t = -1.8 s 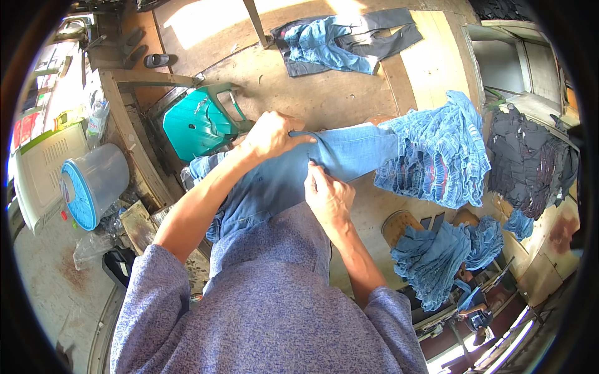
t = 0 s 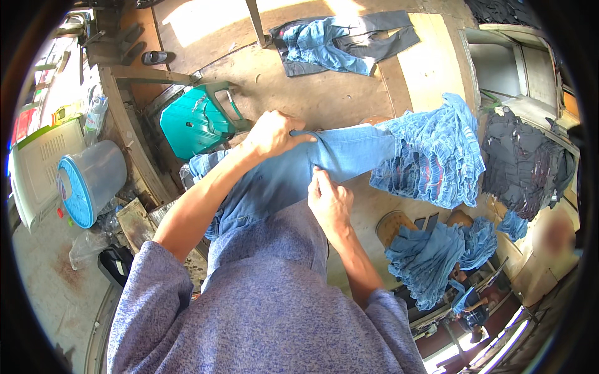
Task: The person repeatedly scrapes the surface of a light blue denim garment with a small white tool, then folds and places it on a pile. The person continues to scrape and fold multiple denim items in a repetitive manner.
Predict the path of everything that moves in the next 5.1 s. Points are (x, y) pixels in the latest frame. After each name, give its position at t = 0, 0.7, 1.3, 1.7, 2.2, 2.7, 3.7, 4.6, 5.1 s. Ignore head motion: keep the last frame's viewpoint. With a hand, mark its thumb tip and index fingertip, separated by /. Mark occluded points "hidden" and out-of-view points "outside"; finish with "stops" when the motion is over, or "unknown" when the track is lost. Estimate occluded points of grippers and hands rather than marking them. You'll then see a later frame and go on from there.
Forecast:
light blue denim jeans: (298, 170) (294, 168) (294, 167) (296, 167) (294, 168) (292, 169) (282, 172) (279, 171) (273, 167)
small white scraping tool: (315, 171) (312, 175) (310, 166) (311, 168) (309, 167) (354, 168) (312, 203) (310, 211) (272, 206)
left hand: (314, 142)/(293, 133) (314, 139)/(295, 130) (313, 139)/(296, 130) (313, 139)/(294, 129) (313, 139)/(298, 129) (284, 142)/(266, 125) (257, 203)/(264, 185) (243, 214)/(256, 191) (240, 208)/(247, 198)
right hand: (315, 176)/(316, 171) (312, 179)/(312, 175) (310, 172)/(311, 166) (310, 174)/(311, 168) (308, 173)/(309, 166) (351, 177)/(347, 171) (315, 208)/(314, 199) (308, 215)/(310, 205) (269, 207)/(275, 205)

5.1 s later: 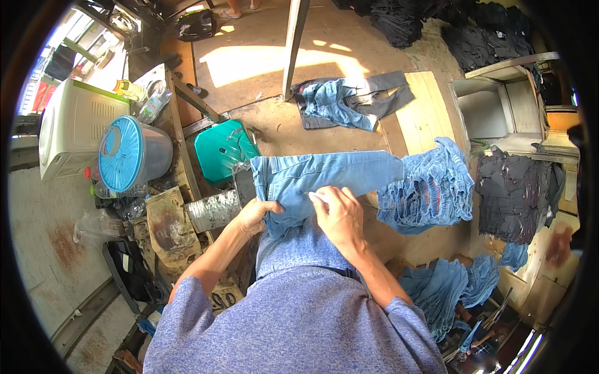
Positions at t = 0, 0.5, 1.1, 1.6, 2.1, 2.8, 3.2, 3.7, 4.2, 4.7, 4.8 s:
light blue denim jeans: (311, 178) (310, 177) (312, 181) (314, 179) (333, 176) stops
small white scraping tool: (316, 196) (320, 190) (310, 206) (311, 205) (383, 193) (359, 190) (360, 195) (360, 195) (359, 194) (352, 195) (352, 194)
left hand: (279, 210)/(284, 204) (280, 210)/(286, 205) (281, 216)/(288, 208) (280, 216)/(287, 206) (330, 200)/(328, 195) (324, 199)/(325, 199) (339, 200)/(337, 197) (330, 205)/(334, 200) (328, 197)/(319, 190) stops
right hand: (314, 197)/(318, 196) (313, 191)/(320, 191) (312, 204)/(316, 203) (314, 200)/(319, 201) (368, 190)/(379, 195) (350, 187)/(352, 198) (351, 190)/(353, 202) (352, 190)/(353, 202) (350, 192)/(355, 201) (339, 198)/(339, 203) (340, 199)/(340, 204)

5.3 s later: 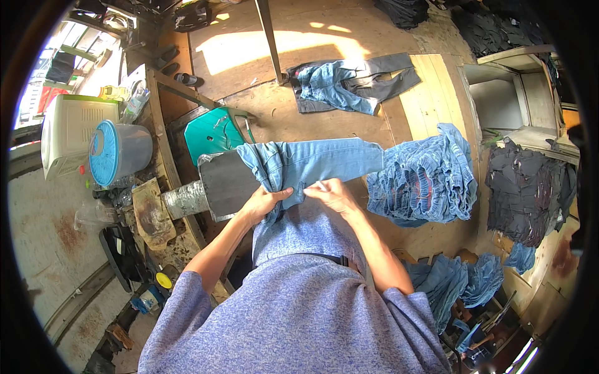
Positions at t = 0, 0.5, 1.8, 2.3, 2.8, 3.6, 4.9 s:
light blue denim jeans: (303, 165) (301, 169) (308, 169) (364, 151) (284, 165) (286, 174) (281, 169)
small white scraping tool: (321, 186) (354, 172) (408, 151) (424, 132) (303, 198) (305, 187) (283, 159)
left hand: (293, 190)/(289, 181) (274, 187)/(268, 182) (271, 210)/(259, 193) (344, 140)/(347, 141) (235, 172)/(243, 167) (310, 148)/(279, 150) (305, 130)/(304, 123)
right hand: (305, 192)/(310, 196) (340, 174)/(342, 179) (396, 147)/(404, 153) (408, 130)/(417, 132) (293, 210)/(293, 209) (301, 188)/(303, 178) (284, 166)/(282, 158)

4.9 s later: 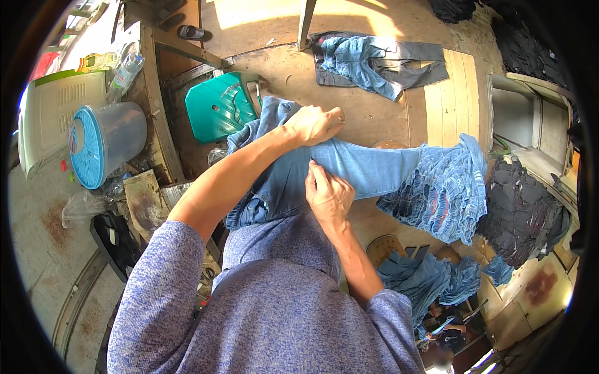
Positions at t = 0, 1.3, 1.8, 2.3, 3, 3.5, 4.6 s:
light blue denim jeans: (304, 168) (307, 172) (308, 172) (308, 171) (310, 170) (311, 171) (321, 166)
small white scraping tool: (313, 165) (319, 177) (321, 178) (322, 179) (322, 184) (331, 182) (337, 189)
left hand: (339, 128)/(338, 118) (338, 126)/(337, 119) (339, 126)/(337, 118) (339, 124)/(337, 118) (339, 125)/(336, 119) (340, 130)/(335, 118) (301, 197)/(298, 192)
right hand: (312, 173)/(312, 163) (318, 181)/(318, 174) (321, 184)/(321, 177) (320, 183)/(320, 177) (322, 188)/(322, 181) (331, 184)/(333, 176) (318, 186)/(325, 186)

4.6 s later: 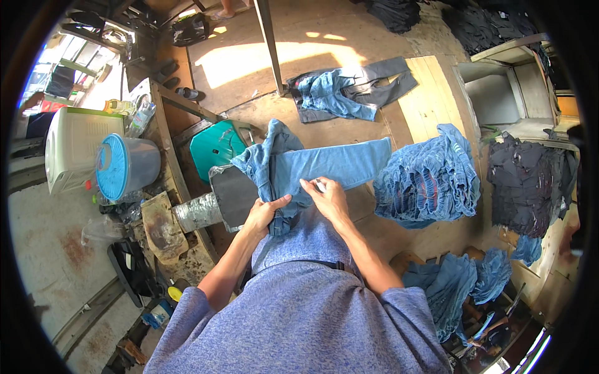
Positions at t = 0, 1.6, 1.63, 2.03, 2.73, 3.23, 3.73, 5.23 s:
light blue denim jeans: (301, 168) (302, 172) (301, 172) (301, 169) (302, 169) (302, 169) (297, 182) (329, 97)
small white scraping tool: (319, 186) (326, 192) (328, 192) (328, 192) (331, 187) (313, 192) (387, 164) hidden
left hand: (288, 196)/(288, 196) (294, 201)/(297, 198) (293, 202)/(296, 198) (299, 198)/(301, 196) (290, 209)/(295, 201) (289, 216)/(294, 203) (252, 188)/(254, 185) (334, 106)/(334, 107)
right hand: (301, 184)/(310, 187) (314, 189)/(319, 202) (316, 189)/(320, 201) (315, 190)/(321, 200) (325, 187)/(329, 188) (309, 192)/(318, 191) (371, 158)/(386, 160) (458, 193)/(466, 184)

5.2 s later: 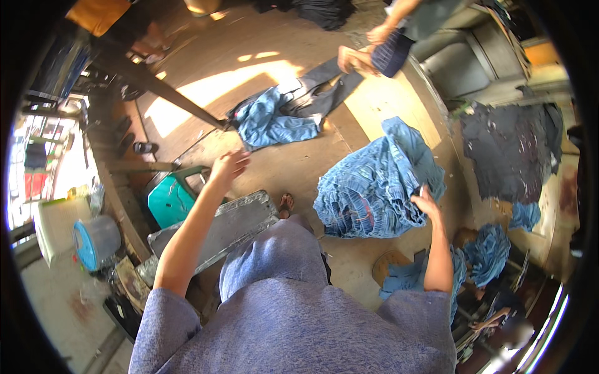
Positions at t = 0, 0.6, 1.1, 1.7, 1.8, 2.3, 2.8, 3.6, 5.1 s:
light blue denim jeans: (410, 161) (389, 157) (297, 174) (225, 230) (220, 233) (223, 228) (210, 232) (202, 238) (224, 234)
small white scraping tool: hidden (415, 174) (286, 208) (227, 271) (244, 252) (309, 168) (223, 223) (220, 217) (316, 161)
left hand: (238, 150)/(243, 148) (367, 210)/(372, 209) (271, 166)/(280, 166) (178, 245)/(185, 245) (166, 252)/(171, 250) (207, 250)/(199, 219) (200, 226)/(195, 214) (173, 243)/(195, 246) (196, 225)/(194, 217)
right hand: (412, 197)/(422, 182) (403, 168)/(410, 168) (278, 209)/(284, 206) (219, 282)/(228, 269) (228, 259)/(243, 250) (301, 166)/(315, 172) (220, 226)/(224, 217) (216, 223)/(223, 210) (306, 157)/(320, 161)

